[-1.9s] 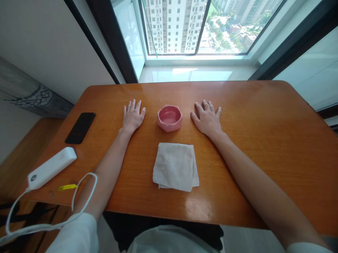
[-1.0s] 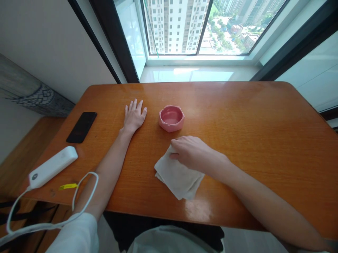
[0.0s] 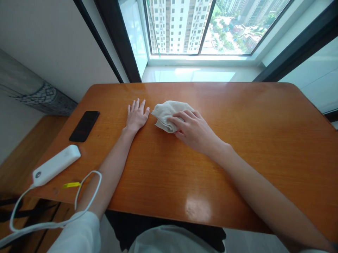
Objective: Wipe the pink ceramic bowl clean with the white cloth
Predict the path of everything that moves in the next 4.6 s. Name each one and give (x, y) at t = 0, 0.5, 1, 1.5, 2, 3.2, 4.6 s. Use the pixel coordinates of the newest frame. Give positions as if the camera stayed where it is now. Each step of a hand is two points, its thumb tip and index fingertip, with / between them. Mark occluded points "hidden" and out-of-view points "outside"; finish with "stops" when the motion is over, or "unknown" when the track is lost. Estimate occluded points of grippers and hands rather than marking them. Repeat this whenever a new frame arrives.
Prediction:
pink ceramic bowl: (174, 117) (175, 115) (175, 114) (181, 118) (180, 119) (180, 124) (178, 126)
white cloth: (171, 115) (172, 117) (172, 120) (195, 112) (194, 113) (192, 116) (191, 119)
left hand: (148, 108)/(144, 101) (148, 108)/(144, 100) (147, 108)/(144, 101) (186, 139)/(185, 108) (183, 137)/(178, 106) (185, 139)/(183, 113) (176, 148)/(180, 114)
right hand: (177, 129)/(166, 122) (177, 128)/(172, 127) (176, 128)/(174, 128) (185, 113)/(183, 112) (191, 107)/(185, 111) (190, 107)/(188, 119) (189, 108)/(188, 121)

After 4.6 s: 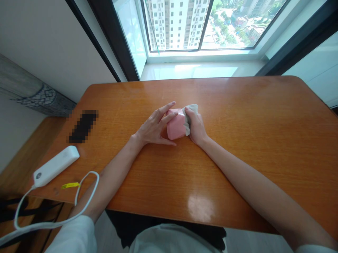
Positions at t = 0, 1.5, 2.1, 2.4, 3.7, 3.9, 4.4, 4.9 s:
left hand: (175, 147)/(177, 113) (183, 135)/(176, 110) (178, 122)/(175, 117) (178, 142)/(174, 102) (171, 126)/(175, 111) (171, 129)/(173, 104) (184, 143)/(177, 106) (183, 142)/(174, 104)
right hand: (186, 106)/(186, 119) (187, 104)/(185, 119) (184, 106)/(187, 122) (185, 106)/(185, 121) (183, 114)/(183, 128) (186, 109)/(185, 124) (189, 106)/(188, 120) (186, 110)/(185, 125)

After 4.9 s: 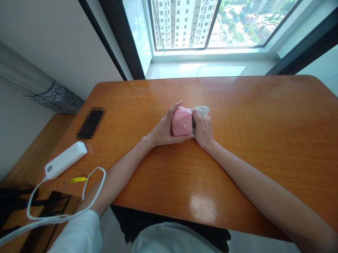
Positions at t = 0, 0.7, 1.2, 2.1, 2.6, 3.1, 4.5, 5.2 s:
pink ceramic bowl: (182, 122) (179, 124) (182, 117) (176, 119) (181, 118) (181, 119) (177, 119) (178, 120)
white cloth: (199, 115) (195, 117) (199, 112) (192, 121) (197, 115) (197, 115) (192, 118) (192, 120)
left hand: (189, 141)/(181, 102) (181, 134)/(176, 98) (188, 138)/(173, 97) (177, 124)/(180, 103) (184, 133)/(180, 103) (183, 132)/(180, 104) (176, 122)/(181, 107) (178, 125)/(183, 109)
right hand: (194, 109)/(192, 124) (190, 114)/(191, 128) (190, 113)/(186, 118) (182, 123)/(187, 130) (185, 118)/(185, 121) (185, 118)/(186, 122) (186, 123)/(189, 129) (185, 125)/(188, 131)

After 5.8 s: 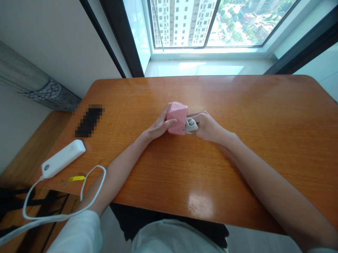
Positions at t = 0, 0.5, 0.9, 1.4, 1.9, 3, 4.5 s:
pink ceramic bowl: (177, 118) (177, 118) (178, 118) (177, 118) (177, 118) (183, 123) (188, 124)
white cloth: (191, 125) (189, 126) (191, 128) (189, 129) (189, 129) (196, 128) (201, 117)
left hand: (177, 121)/(181, 107) (178, 119)/(182, 106) (179, 123)/(182, 106) (178, 122)/(182, 105) (178, 120)/(182, 106) (185, 138)/(184, 108) (187, 143)/(193, 119)
right hand: (188, 129)/(191, 133) (189, 116)/(183, 116) (189, 119)/(181, 117) (184, 124)/(179, 125) (185, 127)/(181, 123) (185, 127)/(191, 130) (187, 119)/(192, 117)

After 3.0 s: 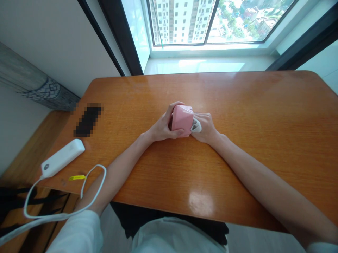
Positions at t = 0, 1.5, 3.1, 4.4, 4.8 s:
pink ceramic bowl: (182, 121) (188, 122) (193, 119) stops
white cloth: (196, 126) (201, 115) hidden (201, 103) (204, 115)
left hand: (185, 137)/(184, 106) (187, 141)/(192, 116) (187, 133)/(197, 117) (194, 138)/(187, 102) (195, 139)/(185, 104)
right hand: (185, 125)/(191, 128) (186, 117)/(192, 115) unknown

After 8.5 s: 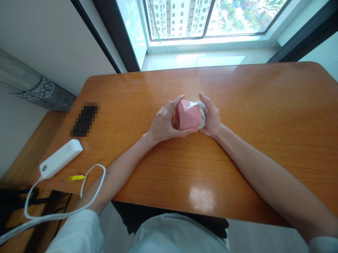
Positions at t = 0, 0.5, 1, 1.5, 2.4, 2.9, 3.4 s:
left hand: (195, 133)/(185, 97) (189, 131)/(182, 94) (185, 136)/(187, 104) (194, 134)/(186, 101) (191, 138)/(192, 107) (197, 131)/(186, 104) (191, 111)/(180, 117)
right hand: (200, 91)/(186, 107) (199, 92)/(186, 104) (199, 91)/(186, 102) (200, 92)/(188, 107) (200, 91)/(190, 111) (199, 94)/(186, 111) (193, 100)/(185, 116)

